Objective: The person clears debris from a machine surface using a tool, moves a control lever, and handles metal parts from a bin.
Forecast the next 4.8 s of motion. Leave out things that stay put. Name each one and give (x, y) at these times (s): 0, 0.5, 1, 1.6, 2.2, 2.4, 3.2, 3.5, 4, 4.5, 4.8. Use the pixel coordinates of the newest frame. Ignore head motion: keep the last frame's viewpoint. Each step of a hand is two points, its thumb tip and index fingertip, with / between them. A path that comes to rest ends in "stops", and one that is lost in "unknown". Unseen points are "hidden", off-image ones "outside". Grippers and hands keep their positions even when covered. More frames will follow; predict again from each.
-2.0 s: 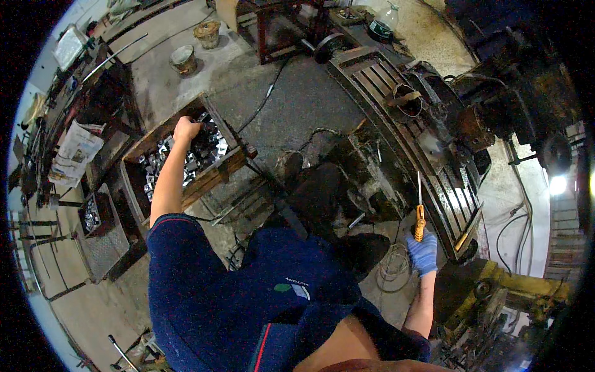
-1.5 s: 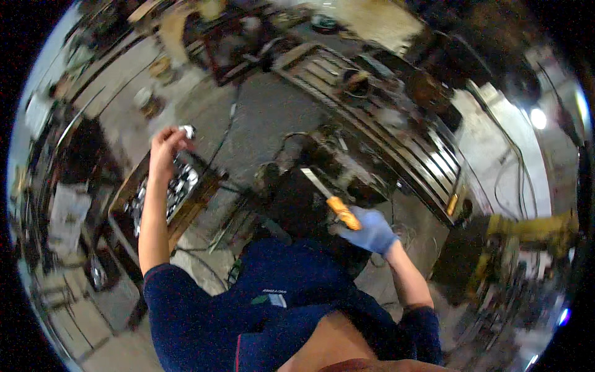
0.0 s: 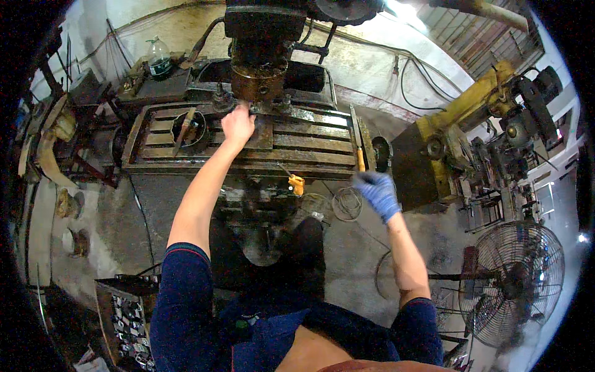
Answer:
long machine feed lever: (474, 7) (462, 33) (414, 75) (415, 81) (417, 95) (413, 94) (393, 103) (410, 98) (441, 115) (474, 48) (481, 26)
small shiny metal block: hidden hidden hidden hidden hidden hidden (107, 290) (96, 281) (75, 258) (167, 191) (163, 200)
left hand: (254, 116)/(246, 110) (253, 113)/(242, 108) (250, 115)/(240, 111) (252, 115)/(242, 113) (217, 161)/(213, 151) (158, 200)/(155, 191) (112, 293)/(106, 295) (111, 287)/(106, 286) (67, 264)/(68, 258) (158, 184)/(161, 185) (154, 196)/(156, 198)
right hand: (355, 182)/(357, 177) (520, 67)/(517, 53) (468, 130)/(455, 122) (463, 129)/(450, 121) (444, 134)/(440, 125) (436, 135)/(435, 124) (426, 129)/(425, 118) (437, 127)/(432, 121) (459, 118)/(452, 109) (513, 62)/(508, 53) (441, 115)/(434, 105)

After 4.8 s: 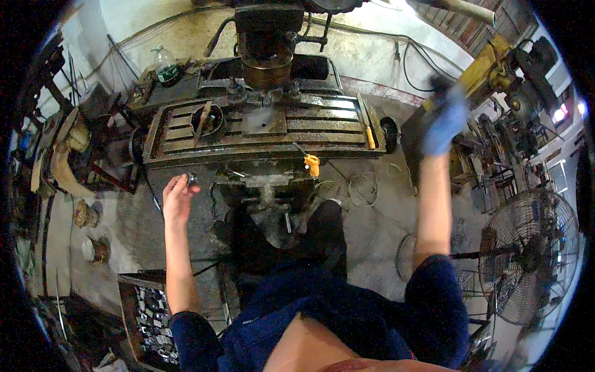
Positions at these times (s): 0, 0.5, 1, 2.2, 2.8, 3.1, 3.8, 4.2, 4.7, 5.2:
orange air blow gun: (311, 164) (319, 159) (300, 123) (301, 125) (321, 144) (317, 161) stops
long machine feed lever: (446, 4) (446, 4) (446, 4) (446, 4) (446, 4) (446, 4) outside (418, 44) (414, 48) (421, 48)
small shiny metal block: (192, 179) (195, 179) (210, 180) (250, 172) (271, 109) (270, 108) (275, 96) (273, 99) hidden hidden
left hand: (183, 176)/(186, 178) (183, 169)/(188, 173) (204, 176)/(204, 177) (246, 164)/(246, 166) (271, 114)/(270, 107) (270, 112)/(268, 106) (275, 100)/(265, 96) (272, 103)/(262, 97) (231, 111)/(229, 101) (200, 124)/(199, 119)
right hand: (446, 86)/(440, 77) (311, 170)/(315, 170) (307, 140)/(318, 139) (306, 136)/(321, 138) (319, 157)/(320, 151) (318, 173)/(325, 171) (498, 10)/outside (470, 85)/(462, 80) (451, 93)/(453, 85) (460, 86)/(462, 79)

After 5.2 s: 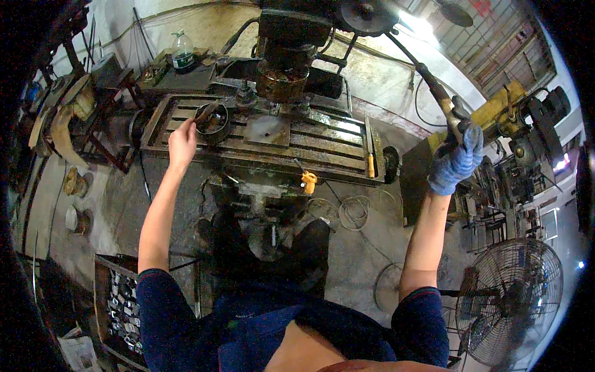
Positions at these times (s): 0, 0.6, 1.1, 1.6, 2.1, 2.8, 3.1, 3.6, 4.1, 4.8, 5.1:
long machine feed lever: (433, 85) (426, 85) (418, 92) (411, 94) (421, 97) (442, 85) (447, 63) (476, 44) stops
wooden-handled oil brush: (202, 115) (264, 113) (262, 117) (266, 124) (266, 123) (269, 116) (267, 113) (219, 113) (205, 112) (206, 118) (206, 118)
left hand: (196, 125)/(196, 118) (256, 114)/(256, 112) (252, 122)/(253, 120) (254, 129)/(255, 125) (253, 131)/(254, 126) (258, 123)/(258, 119) (256, 121)/(255, 116) (214, 122)/(214, 114) (201, 129)/(194, 112) (442, 349)/(453, 312) (432, 349)/(442, 311)
right hand: (465, 128)/(467, 120) (445, 135)/(458, 130) (449, 142)/(439, 132) (433, 146)/(430, 136) (445, 141)/(437, 134) (482, 118)/(476, 102) (490, 98)/(496, 82) (449, 136)/(453, 127) (309, 190)/(312, 189) (299, 192)/(304, 188) (295, 188)/(300, 184)

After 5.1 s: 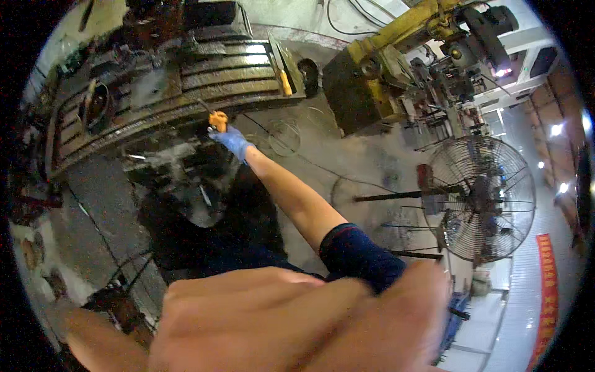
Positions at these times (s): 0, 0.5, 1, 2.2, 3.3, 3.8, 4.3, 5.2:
orange air blow gun: (218, 121) (226, 96) (176, 81) (196, 126) (173, 191) (219, 110) (220, 124) (220, 124)
small shiny metal block: hidden hidden hidden (102, 326) (117, 177) (157, 79) (161, 74) (167, 58)
left hand: (445, 356)/(451, 292) (102, 260)/(95, 241) (91, 269)/(81, 250) (107, 333)/(101, 330) (110, 174)/(115, 163) (155, 91)/(151, 82) (160, 78)/(160, 70) (167, 68)/(162, 61)
right hand: (211, 135)/(217, 129) (222, 120)/(234, 101) (191, 96)/(206, 90) (216, 142)/(220, 132) (192, 200)/(209, 183) (215, 124)/(221, 118) (242, 135)/(250, 129) (293, 71)/(295, 70)

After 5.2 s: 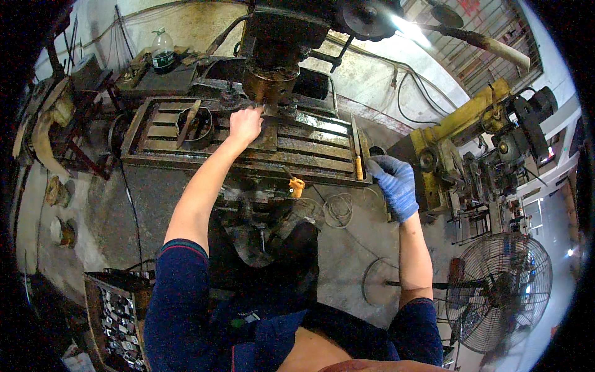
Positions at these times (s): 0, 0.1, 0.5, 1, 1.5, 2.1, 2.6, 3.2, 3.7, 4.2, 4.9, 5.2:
long machine feed lever: (477, 40) (477, 40) (482, 42) (426, 90) (426, 101) (422, 110) (412, 117) (414, 117) (453, 106) (467, 69) (481, 61) (481, 61)
small shiny metal block: hidden hidden hidden hidden hidden hidden hidden (105, 292) (107, 285) (78, 300) (95, 223) (102, 208)
left hand: (261, 120)/(257, 112) (260, 117)/(251, 112) (258, 116)/(248, 109) (257, 117)/(247, 117) (239, 123)/(235, 121) (110, 184)/(109, 178) (73, 244)/(71, 240) (109, 295)/(100, 292) (112, 288)/(103, 283) (75, 302)/(75, 292) (85, 221)/(93, 213) (100, 214)/(100, 201)
right hand: (372, 165)/(372, 163) (386, 156)/(387, 153) (530, 78)/(520, 60) (464, 146)/(455, 142) (454, 150)/(442, 145) (439, 154)/(427, 143) (425, 149)/(422, 140) (443, 139)/(444, 134) (474, 122)/(475, 116) (499, 94)/(498, 85) (303, 191)/(302, 189) (293, 189)/(297, 188)

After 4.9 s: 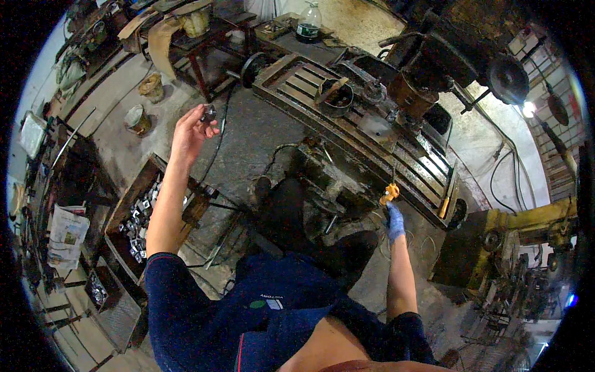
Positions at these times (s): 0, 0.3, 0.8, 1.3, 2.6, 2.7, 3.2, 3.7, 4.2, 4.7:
orange air blow gun: (390, 193) (397, 194) (407, 168) (399, 168) (399, 190) stops
long machine feed lever: (556, 141) (556, 141) (556, 141) (556, 141) (556, 141) (556, 141) (561, 152) (539, 157) (531, 158) (529, 157)
small shiny metal block: (208, 114) (223, 108) (235, 125) (273, 151) (391, 118) (393, 117) (395, 118) (389, 115) (387, 116) (385, 111)
left hand: (201, 106)/(211, 107) (220, 110)/(224, 102) (230, 122)/(231, 116) (279, 142)/(276, 138) (389, 122)/(389, 115) (388, 120)/(385, 111) (387, 119)/(382, 110) (389, 118)/(382, 111) (386, 118)/(378, 111) (384, 115)/(379, 108)
right hand: (390, 204)/(388, 202) (383, 196)/(387, 198) (397, 183)/(406, 187) (388, 184)/(396, 192) (418, 221)/(423, 218) (442, 218)/(445, 216) unknown

